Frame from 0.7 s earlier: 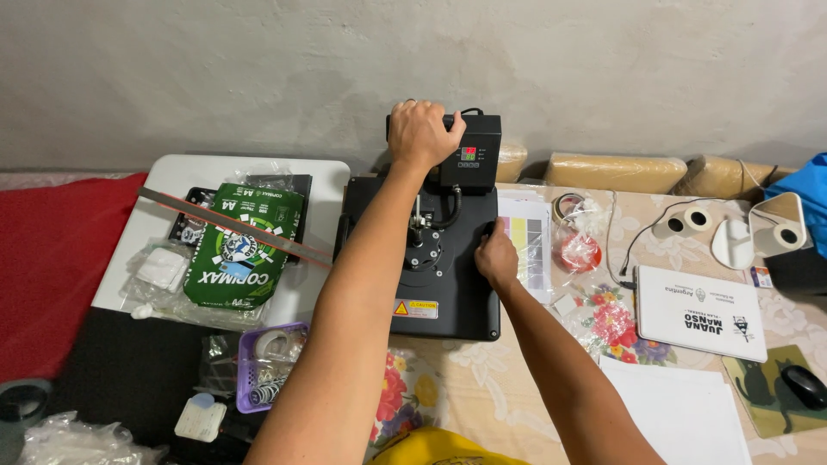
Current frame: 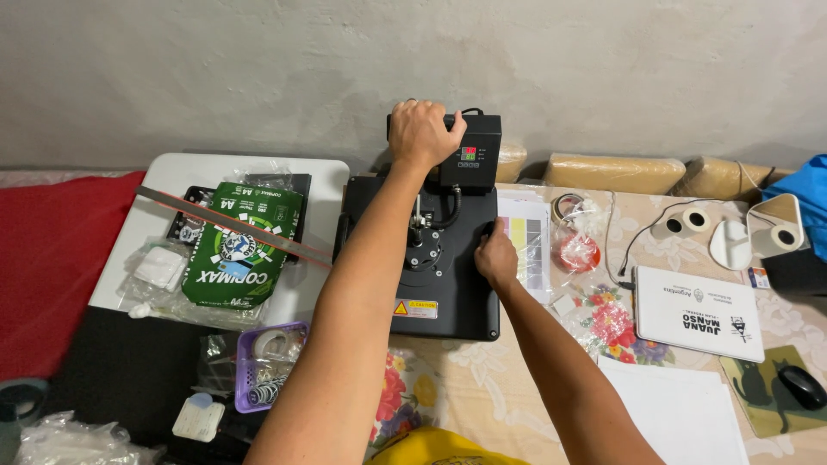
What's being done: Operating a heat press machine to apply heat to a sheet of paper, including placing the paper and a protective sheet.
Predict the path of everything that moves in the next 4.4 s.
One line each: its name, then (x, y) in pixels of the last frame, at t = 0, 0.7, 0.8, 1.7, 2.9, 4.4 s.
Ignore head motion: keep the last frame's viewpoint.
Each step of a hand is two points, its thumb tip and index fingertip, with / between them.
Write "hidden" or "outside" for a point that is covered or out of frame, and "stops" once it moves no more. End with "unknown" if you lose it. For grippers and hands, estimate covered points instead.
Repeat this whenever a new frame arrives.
left hand: (459, 116)/(440, 128) (458, 116)/(439, 128) (458, 116)/(440, 127) (458, 115)/(439, 128) (455, 111)/(430, 134) (451, 112)/(425, 136)

